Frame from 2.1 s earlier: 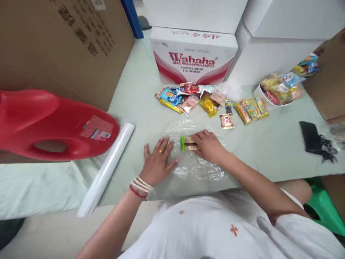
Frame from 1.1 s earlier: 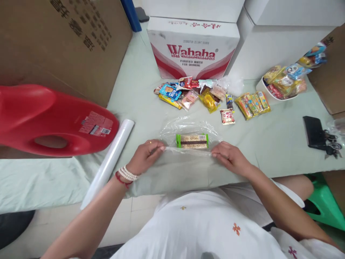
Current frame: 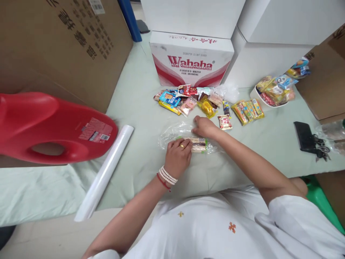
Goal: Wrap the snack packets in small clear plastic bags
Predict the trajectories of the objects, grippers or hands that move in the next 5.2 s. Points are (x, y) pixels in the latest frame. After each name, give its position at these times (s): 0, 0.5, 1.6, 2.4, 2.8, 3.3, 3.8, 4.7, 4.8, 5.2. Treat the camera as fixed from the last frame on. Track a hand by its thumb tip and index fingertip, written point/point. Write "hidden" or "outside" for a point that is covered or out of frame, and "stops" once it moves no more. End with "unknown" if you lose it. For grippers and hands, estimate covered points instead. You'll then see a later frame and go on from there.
green-edged cracker packet: (194, 145) (194, 145) (191, 142) (193, 143) (184, 138) (182, 140) (182, 138) hidden hidden hidden
clear plastic wrap sheet: (189, 137) (190, 140) (196, 143) (198, 143) (186, 138) (184, 140) (183, 139) hidden hidden hidden
left hand: (190, 149)/(195, 143) (190, 150)/(194, 144) (175, 142)/(174, 143) (191, 153)/(195, 143) (187, 157)/(193, 149) (170, 145)/(168, 139) (179, 140)/(175, 130) (193, 149)/(192, 141) (192, 147)/(191, 140) (189, 144)/(189, 140)
right hand: (193, 130)/(194, 125) (194, 129)/(192, 130) (191, 155)/(181, 153) (212, 141)/(212, 141) (190, 141)/(189, 139) (188, 148)/(183, 138) (186, 138)/(183, 138) unknown

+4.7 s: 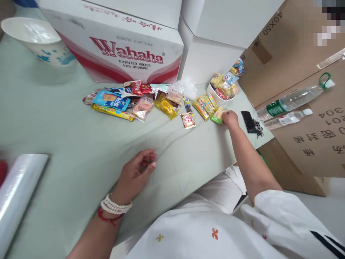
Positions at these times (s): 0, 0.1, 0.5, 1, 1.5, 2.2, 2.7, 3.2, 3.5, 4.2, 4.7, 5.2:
clear plastic wrap sheet: hidden hidden (179, 87) (179, 87) (186, 90) (164, 156) (161, 157) (154, 156) (151, 157) (139, 157) (143, 143) (163, 142)
left hand: (157, 162)/(155, 151) (155, 159)/(153, 150) (151, 158)/(151, 152) (152, 160)/(153, 155) (150, 162)/(153, 156) (161, 165)/(157, 161) (156, 163)/(155, 165) (148, 161)/(147, 163) (150, 162)/(144, 155) (138, 163)/(131, 151) (126, 158)/(123, 158) (130, 155)/(126, 155)

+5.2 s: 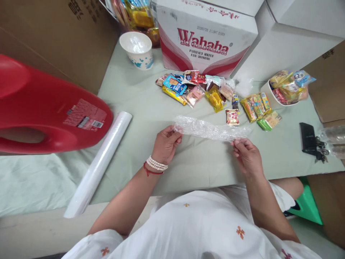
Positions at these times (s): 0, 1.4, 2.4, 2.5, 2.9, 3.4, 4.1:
clear plastic wrap sheet: (209, 129) (199, 129) (190, 120) (192, 130) (209, 142) (215, 140) (210, 141)
left hand: (184, 131)/(179, 131) (196, 143)/(188, 148) (203, 145)/(195, 149) (202, 148)/(194, 150) (198, 147)/(192, 150) (196, 141)/(190, 145) (201, 148)/(194, 148)
right hand: (236, 140)/(238, 140) (212, 118)/(214, 119) (205, 133)/(205, 133) (204, 131)/(206, 132) (216, 133)/(218, 134) (225, 145)/(224, 145) (208, 147)/(204, 150)

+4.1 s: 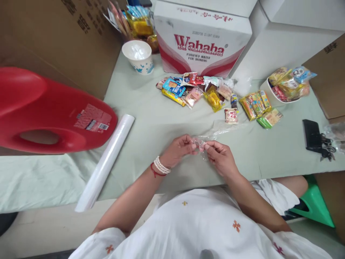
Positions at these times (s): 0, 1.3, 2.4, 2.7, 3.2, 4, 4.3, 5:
clear plastic wrap sheet: (208, 140) (241, 138) (253, 142) (254, 141) (255, 138) (254, 140) (251, 139) (249, 138)
left hand: (198, 146)/(192, 146) (231, 155)/(230, 155) (240, 153)/(238, 155) (243, 156)/(239, 150) (240, 150)/(237, 152) (249, 155)/(244, 154) (247, 152)/(241, 154) (240, 147)/(231, 152)
right hand: (205, 145)/(202, 148) (251, 144)/(250, 145) (264, 157)/(259, 160) (266, 152)/(262, 155) (270, 148)/(267, 152) (267, 148)/(263, 151) (265, 147)/(263, 150) (256, 144)/(249, 147)

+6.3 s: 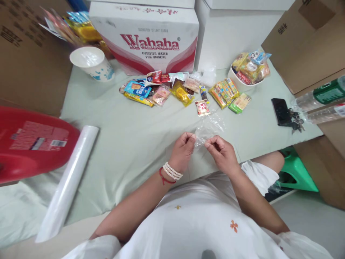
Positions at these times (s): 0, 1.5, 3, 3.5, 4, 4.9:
clear plastic wrap sheet: (208, 130) (179, 139) (152, 141) (167, 138) (172, 142) (173, 139)
left hand: (199, 133)/(194, 142) (168, 138)/(169, 145) (130, 158)/(129, 153) (154, 130)/(156, 135) (151, 132)/(153, 141) (160, 135)/(161, 138)
right hand: (205, 143)/(207, 147) (189, 136)/(185, 136) (169, 126)/(174, 130) (190, 132)/(192, 135) (187, 115)/(186, 122) (194, 120)/(194, 126)

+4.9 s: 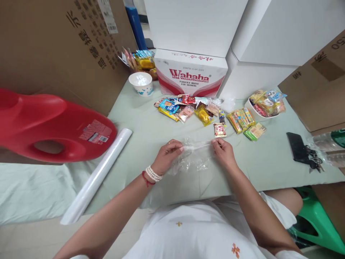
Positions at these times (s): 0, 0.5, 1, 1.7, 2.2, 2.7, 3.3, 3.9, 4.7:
clear plastic wrap sheet: (194, 154) (197, 160) (194, 152) (198, 145) (195, 148) (194, 154) (194, 154) (193, 144) (190, 140)
yellow snack packet: (203, 115) (203, 115) (203, 115) (203, 115) (203, 115) (201, 113) (189, 151) (194, 151) (193, 150)
left hand: (184, 148)/(183, 150) (187, 144)/(182, 152) (167, 131)/(165, 139) (176, 153)/(177, 137) (172, 160)/(175, 149) (176, 175)/(171, 155) (166, 178)/(167, 154) (165, 162)/(168, 163) (188, 148)/(194, 143)
right hand: (212, 140)/(211, 145) (214, 142)/(213, 147) (224, 142)/(222, 146) (223, 137)/(222, 143) (214, 170)/(207, 165) (201, 116)/(204, 112) (195, 158)/(190, 148) (217, 162)/(211, 162) (207, 144)/(206, 146)

